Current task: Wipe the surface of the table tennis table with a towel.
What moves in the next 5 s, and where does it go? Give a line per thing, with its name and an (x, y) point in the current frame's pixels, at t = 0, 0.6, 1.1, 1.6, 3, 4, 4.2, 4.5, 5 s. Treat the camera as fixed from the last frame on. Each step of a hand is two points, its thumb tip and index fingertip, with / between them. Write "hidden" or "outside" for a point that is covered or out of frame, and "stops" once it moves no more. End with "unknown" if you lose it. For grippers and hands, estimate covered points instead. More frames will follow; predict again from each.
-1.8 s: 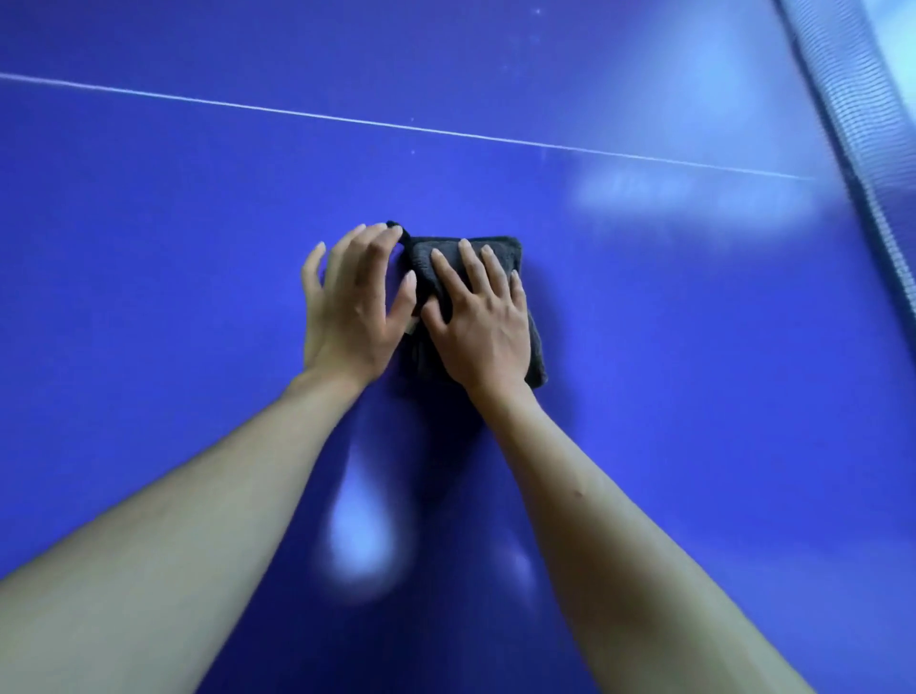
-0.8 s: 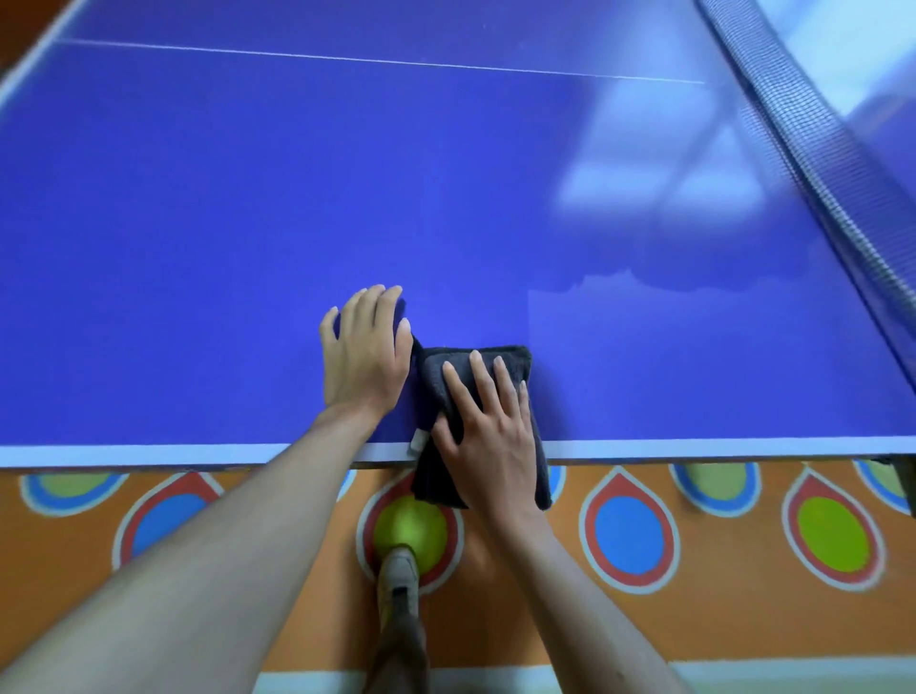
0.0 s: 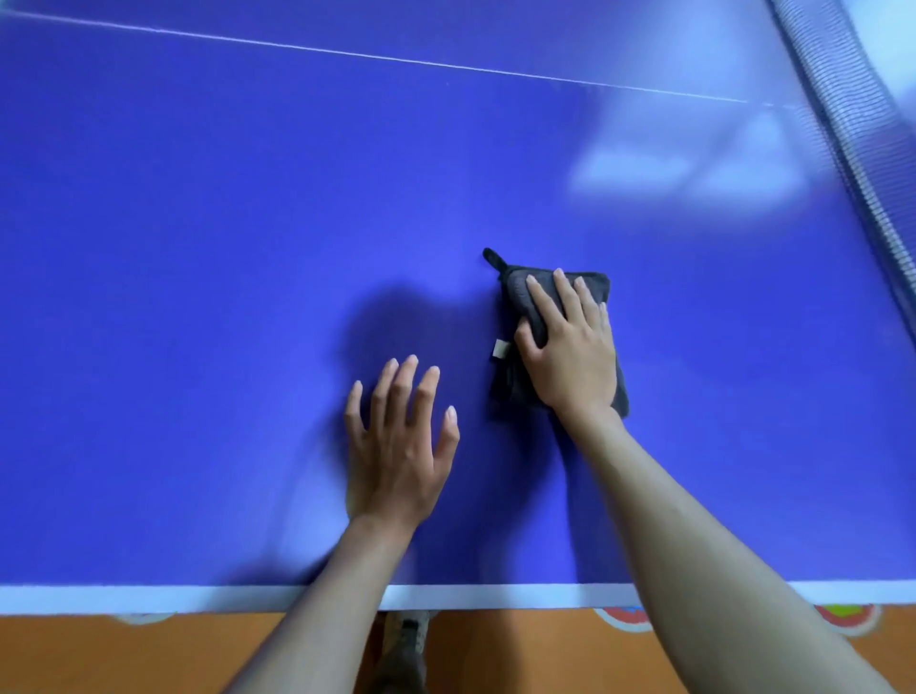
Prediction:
dark gray folded towel: (561, 341) (580, 454) (639, 498) (647, 337) (727, 357) (837, 544) (829, 455) (818, 364) (837, 386)
left hand: (439, 407)/(421, 370) (446, 408)/(422, 370) (564, 437)/(548, 390) (558, 396)/(550, 349) (648, 441)/(650, 410) (798, 528)/(774, 486) (785, 484)/(772, 448) (755, 411)/(753, 385) (803, 451)/(806, 424)
right hand: (529, 322)/(538, 279) (543, 442)/(550, 389) (600, 478)/(614, 419) (615, 321)/(621, 277) (694, 339)/(701, 295) (798, 526)/(808, 468) (797, 436)/(805, 387) (791, 344)/(794, 302) (812, 374)/(807, 329)

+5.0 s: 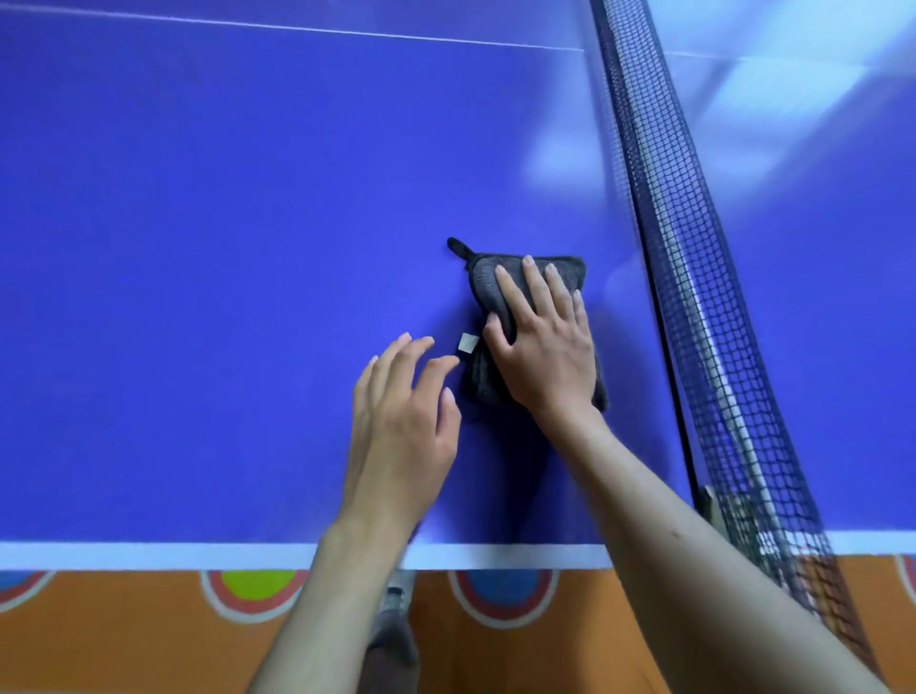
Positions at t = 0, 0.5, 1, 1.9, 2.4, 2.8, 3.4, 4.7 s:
dark gray folded towel: (534, 332) (614, 492) (607, 292) (623, 404) (643, 521) (597, 519) (223, 509) (347, 385)
left hand: (438, 396)/(445, 366) (503, 449)/(505, 413) (525, 342)/(531, 301) (473, 421)/(482, 384) (406, 519)/(410, 476) (255, 509)/(263, 466) outside (189, 363)/(198, 332)
right hand: (496, 318)/(507, 270) (576, 472)/(591, 411) (571, 268)/(590, 225) (590, 383)/(605, 332) (602, 489)/(626, 430) (563, 488)/(589, 436) (194, 481)/(225, 417) (319, 369)/(330, 312)

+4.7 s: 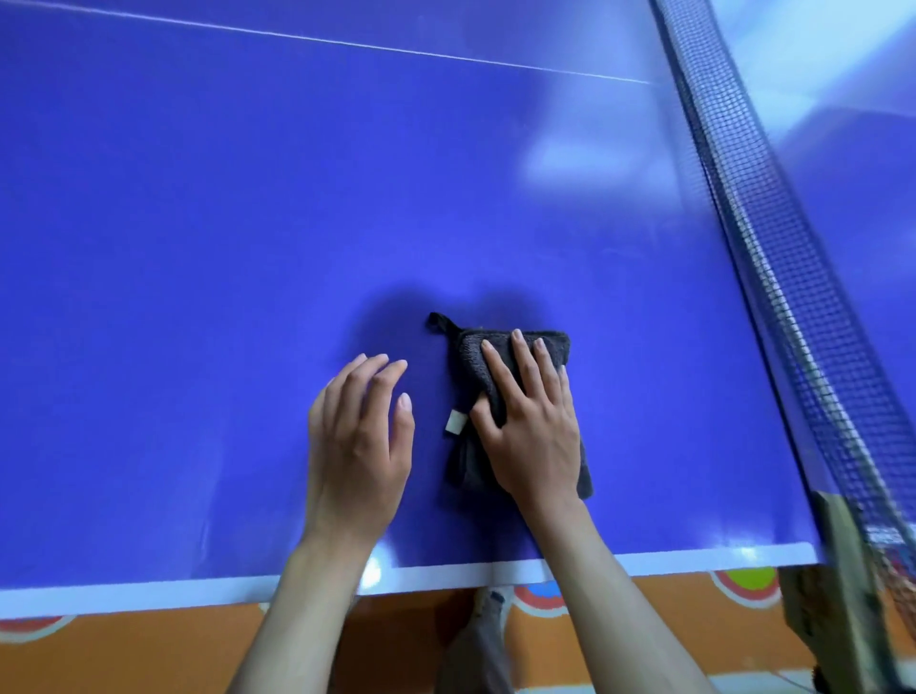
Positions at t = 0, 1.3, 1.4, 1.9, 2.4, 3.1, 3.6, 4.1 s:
dark gray folded towel: (517, 411) (667, 350) (629, 340) (384, 310) (291, 265) (503, 247) (688, 257) (697, 223)
left hand: (398, 399)/(394, 367) (520, 356)/(520, 340) (481, 348)/(483, 332) (241, 307)/(254, 295) (176, 279)/(194, 265) (398, 259)/(409, 252) (567, 238)/(570, 233) (538, 233)/(541, 227)
right hand: (487, 397)/(494, 342) (637, 329)/(648, 288) (596, 322)/(608, 279) (349, 296)/(362, 248) (255, 246)/(265, 205) (480, 232)/(484, 193) (665, 245)/(671, 207) (671, 205)/(679, 171)

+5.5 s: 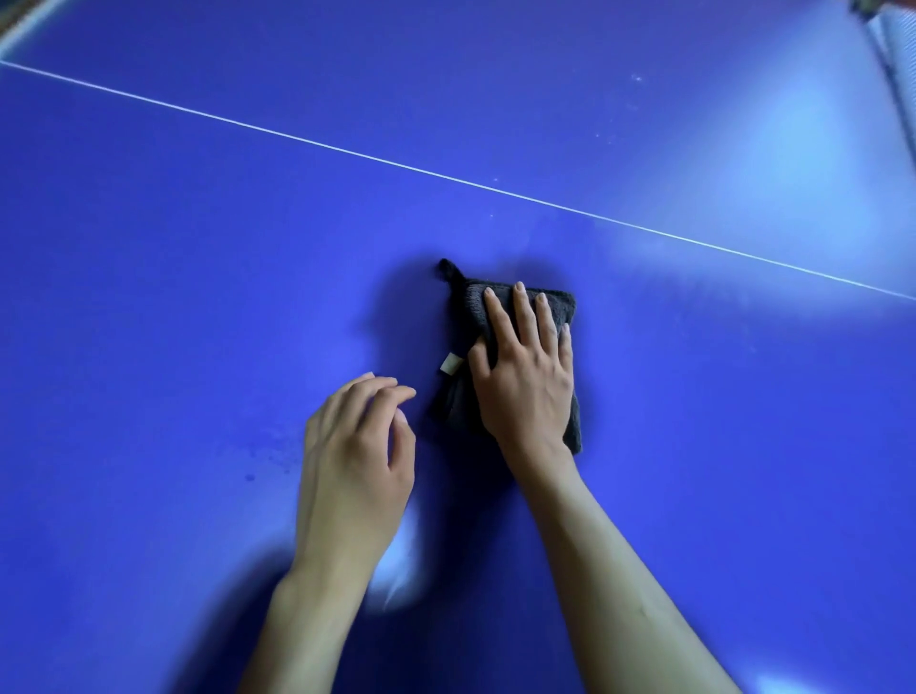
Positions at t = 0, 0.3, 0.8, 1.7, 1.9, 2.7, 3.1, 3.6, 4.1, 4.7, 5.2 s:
dark gray folded towel: (517, 365) (619, 375) (864, 412) outside (883, 343) (554, 263) (520, 243) (507, 280) (473, 441) (488, 423) (495, 250)
left hand: (392, 418)/(402, 396) (515, 402)/(524, 384) (736, 412)/(746, 396) (755, 373)/(761, 362) (701, 376)/(700, 363) (365, 334)/(354, 310) (385, 331)/(371, 291) (385, 333)/(371, 294) (382, 328)/(364, 300) (379, 328)/(367, 303) (386, 338)/(379, 293)
right hand: (486, 342)/(496, 293) (590, 355)/(601, 305) (838, 392)/(845, 345) (915, 334)/outside (858, 318)/(866, 279) (524, 239)/(541, 197) (488, 225)/(504, 183) (474, 258)/(492, 217) (436, 419)/(460, 362) (451, 400)/(475, 340) (462, 229)/(479, 187)

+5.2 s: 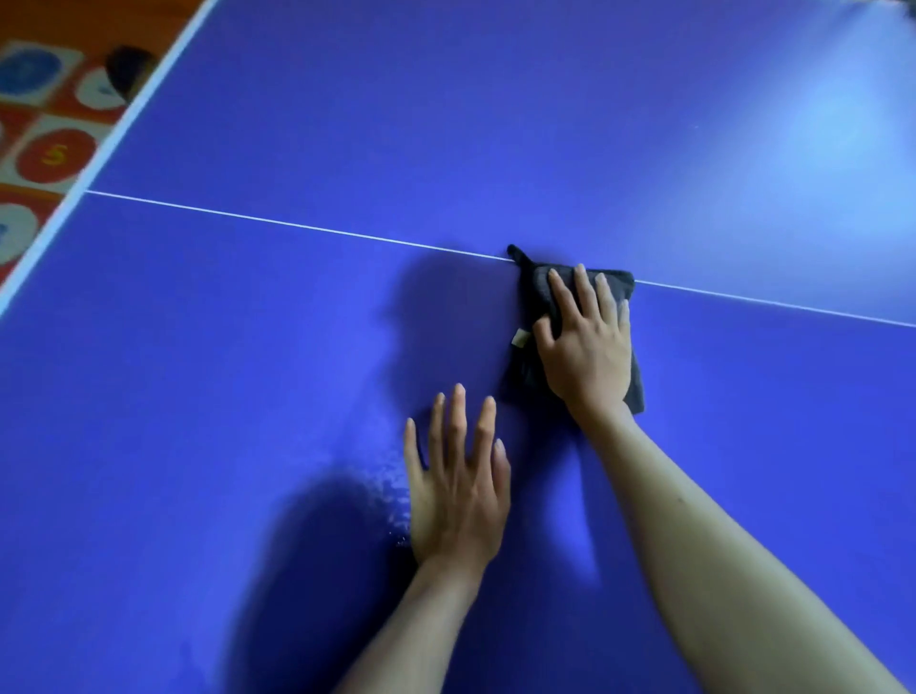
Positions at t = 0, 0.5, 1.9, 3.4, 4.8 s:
dark gray folded towel: (582, 338) (557, 371) (513, 317) (419, 364) (243, 616)
left hand: (491, 445)/(479, 400) (493, 441)/(484, 400) (328, 390)/(326, 356) (270, 393)/(268, 354) (169, 383)/(183, 355)
right hand: (548, 320)/(559, 273) (522, 358)/(533, 311) (481, 294)/(499, 254) (387, 341)/(414, 303) (217, 581)/(248, 517)

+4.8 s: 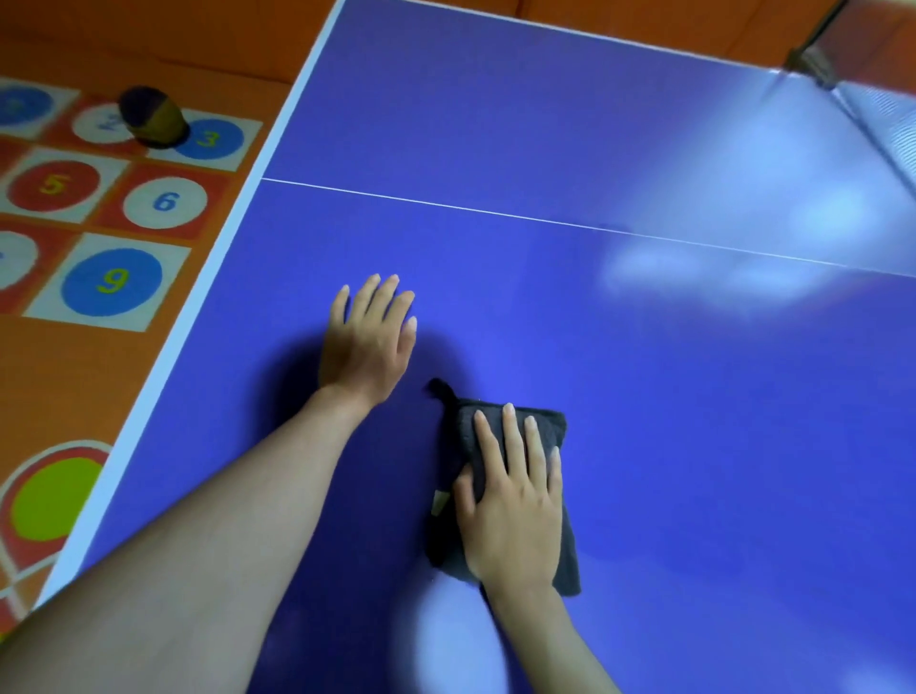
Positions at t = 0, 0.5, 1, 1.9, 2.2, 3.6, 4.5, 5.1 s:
dark gray folded towel: (507, 497) (508, 313) (508, 253) (406, 462) (424, 331) (309, 479) (446, 238) (362, 269)
left hand: (404, 317)/(399, 300) (398, 324)/(393, 293) (399, 324)/(390, 295) (301, 316)/(298, 291) (306, 327)/(306, 289) (217, 311)/(217, 289) (243, 308)/(234, 279) (246, 314)/(236, 284)
right hand: (477, 472)/(489, 420) (483, 293)/(494, 264) (482, 237)/(493, 211) (375, 439)/(391, 390) (397, 310)/(411, 277) (279, 459)/(303, 408) (421, 215)/(446, 196) (335, 252)/(352, 222)

